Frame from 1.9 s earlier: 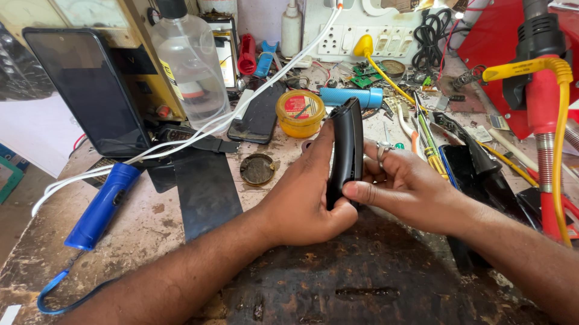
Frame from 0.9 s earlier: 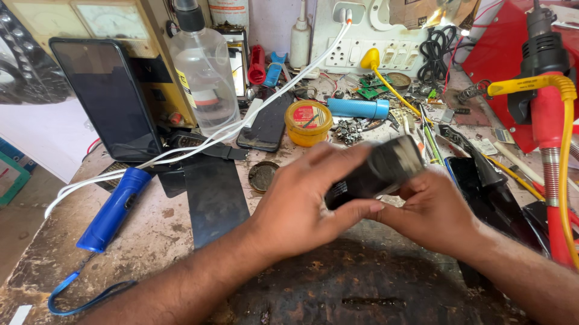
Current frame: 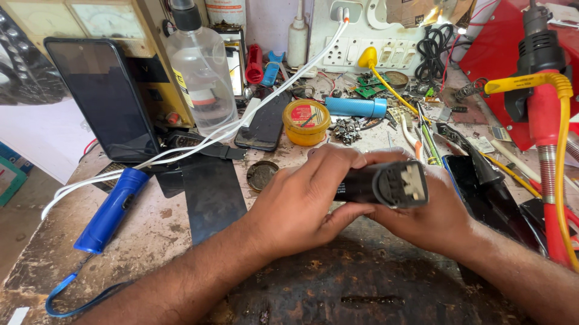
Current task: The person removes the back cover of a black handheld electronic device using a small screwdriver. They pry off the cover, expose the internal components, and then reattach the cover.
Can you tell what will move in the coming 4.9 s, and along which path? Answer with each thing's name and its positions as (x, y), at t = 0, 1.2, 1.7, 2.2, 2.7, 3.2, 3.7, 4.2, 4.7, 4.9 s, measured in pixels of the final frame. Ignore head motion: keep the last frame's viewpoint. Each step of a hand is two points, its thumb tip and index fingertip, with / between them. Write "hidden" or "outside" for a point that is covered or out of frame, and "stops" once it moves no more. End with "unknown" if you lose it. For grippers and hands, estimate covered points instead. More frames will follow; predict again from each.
black hair trimmer body: (373, 184) (347, 170) (350, 166) (362, 163) (361, 163) (352, 169) (350, 171) (350, 162) (354, 158) (372, 184)
left hand: (368, 212)/(362, 159) (350, 206)/(357, 155) (362, 192)/(338, 155) (370, 199)/(343, 108) (371, 208)/(338, 121) (345, 161)/(327, 100) (334, 159)/(332, 107) (368, 193)/(351, 131) (350, 192)/(352, 128) (345, 199)/(365, 150)
right hand: (362, 209)/(364, 167) (362, 205)/(375, 158) (373, 200)/(356, 164) (397, 189)/(364, 169) (387, 196)/(384, 212) (377, 211)/(365, 161) (374, 215)/(367, 160) (374, 208)/(368, 157) (385, 203)/(383, 166) (383, 223)/(384, 158)

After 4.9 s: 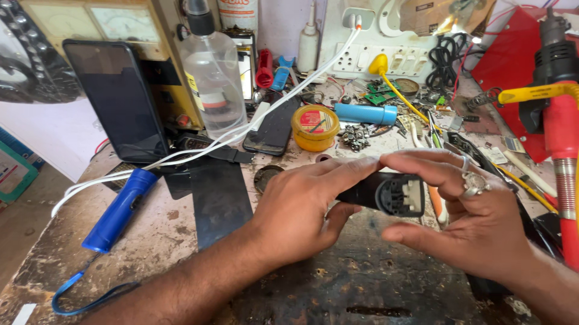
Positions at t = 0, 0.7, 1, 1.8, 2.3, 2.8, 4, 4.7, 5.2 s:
black hair trimmer body: (380, 192) (381, 201) (384, 199) (360, 167) (354, 169) (359, 163) (343, 160) (327, 145) (336, 145)
left hand: (352, 207)/(374, 157) (352, 207)/(380, 168) (350, 213)/(381, 165) (373, 207)/(372, 159) (370, 194)/(368, 156) (372, 215)/(348, 124) (367, 193)/(338, 141) (354, 177)/(314, 117) (354, 176)/(313, 117)
right hand: (391, 233)/(393, 166) (387, 237)/(392, 188) (393, 229)/(396, 185) (366, 230)/(363, 157) (370, 239)/(355, 155) (363, 234)/(355, 164) (377, 230)/(380, 154) (436, 160)/(428, 151) (449, 159)/(430, 162)

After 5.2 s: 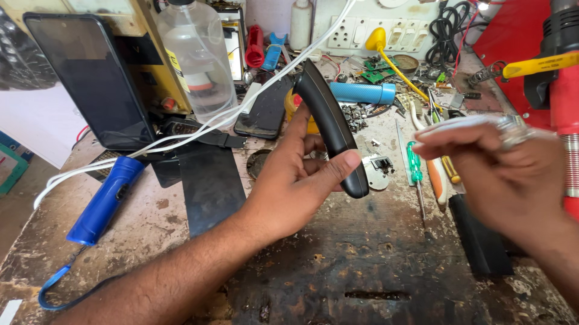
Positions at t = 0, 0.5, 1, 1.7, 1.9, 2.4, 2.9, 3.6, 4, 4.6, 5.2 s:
black hair trimmer body: (332, 127) (341, 144) (344, 145) (390, 171) (388, 168) (385, 163) (370, 150) (350, 143) (341, 143) (358, 149) (358, 148)
left hand: (351, 159)/(308, 98) (356, 178)/(336, 115) (363, 175)/(337, 121) (378, 211)/(373, 119) (378, 208)/(373, 120) (375, 205)/(367, 115) (372, 199)/(337, 105) (364, 205)/(313, 112) (351, 199)/(312, 113) (344, 211)/(330, 112) (345, 209)/(333, 107)
right hand: (450, 138)/(430, 142) (387, 212)/(376, 153) (389, 213)/(383, 148) (373, 206)/(371, 171) (375, 206)/(374, 170) (376, 202)/(374, 182) (367, 204)/(354, 173) (372, 210)/(366, 139) (366, 205)/(356, 142) (399, 163)/(424, 82) (432, 139)/(446, 74)

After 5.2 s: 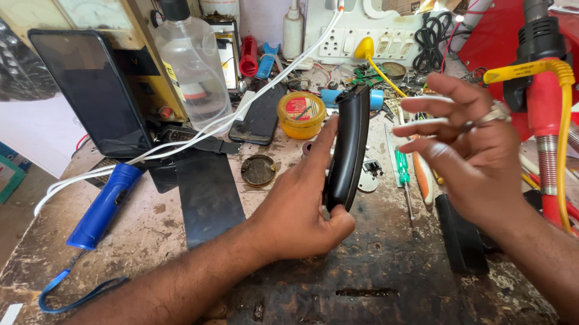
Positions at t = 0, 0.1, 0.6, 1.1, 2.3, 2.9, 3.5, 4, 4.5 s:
black hair trimmer body: (348, 152) (353, 155) (361, 166) (361, 164) (344, 152) (363, 168) (370, 173) (371, 175) (355, 156)
left hand: (337, 211)/(324, 112) (337, 218)/(326, 123) (346, 222)/(336, 123) (348, 218)/(335, 120) (336, 208)/(322, 112) (349, 222)/(347, 128) (355, 221)/(353, 136) (354, 222)/(353, 142) (346, 203)/(338, 122)
right hand: (419, 142)/(430, 80) (401, 171)/(417, 87) (372, 204)/(394, 99) (381, 179)/(391, 94) (399, 154)/(401, 94) (380, 184)/(384, 104) (384, 156)/(386, 118) (394, 143)/(390, 128) (355, 194)/(354, 138)

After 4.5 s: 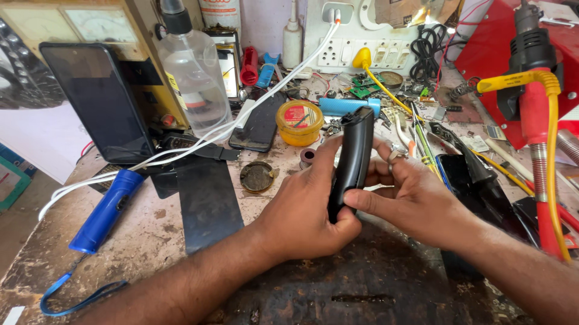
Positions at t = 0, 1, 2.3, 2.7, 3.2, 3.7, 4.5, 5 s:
black hair trimmer body: (353, 162) (353, 169) (358, 182) (358, 184) (357, 183) (357, 183) (363, 179) (367, 177)
left hand: (343, 209)/(335, 130) (374, 226)/(357, 126) (364, 234)/(338, 119) (364, 232)/(337, 120) (363, 227)/(333, 122) (360, 225)/(334, 123) (348, 229)/(339, 119) (351, 228)/(350, 128)
right hand: (352, 200)/(352, 145) (363, 201)/(345, 168) (369, 211)/(360, 168) (370, 207)/(361, 192) (374, 207)/(368, 128) (372, 206)/(368, 122) (366, 218)/(361, 167) (366, 215)/(398, 109)

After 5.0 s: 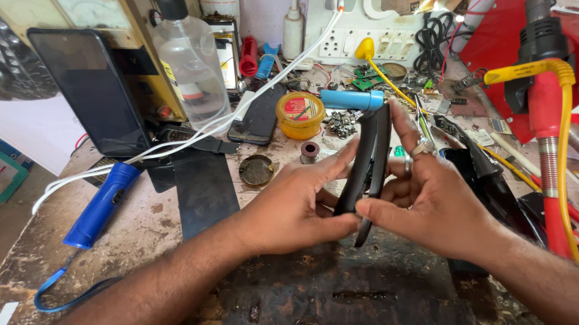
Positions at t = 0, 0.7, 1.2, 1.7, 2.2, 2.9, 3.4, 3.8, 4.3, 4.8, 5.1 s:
black hair trimmer body: (369, 172) (373, 175) (371, 178) (371, 176) (372, 174) (397, 151) (368, 141) (371, 138) (370, 174) (375, 183) (369, 183)
left hand: (353, 224)/(352, 121) (345, 224)/(366, 136) (350, 197)/(369, 158) (351, 203)/(371, 166) (362, 194)/(367, 154) (358, 203)/(352, 155) (330, 185)/(336, 134) (332, 182)/(339, 130) (374, 220)/(359, 137) (383, 238)/(374, 140) (384, 221)/(385, 163)
right hand: (368, 210)/(402, 102) (364, 212)/(408, 103) (363, 224)/(406, 102) (361, 227)/(412, 108) (362, 217)/(401, 107) (385, 185)/(404, 94) (430, 140)/(411, 100) (422, 143)/(418, 85) (410, 165)/(400, 107) (413, 157)/(398, 119) (391, 181)/(394, 127)

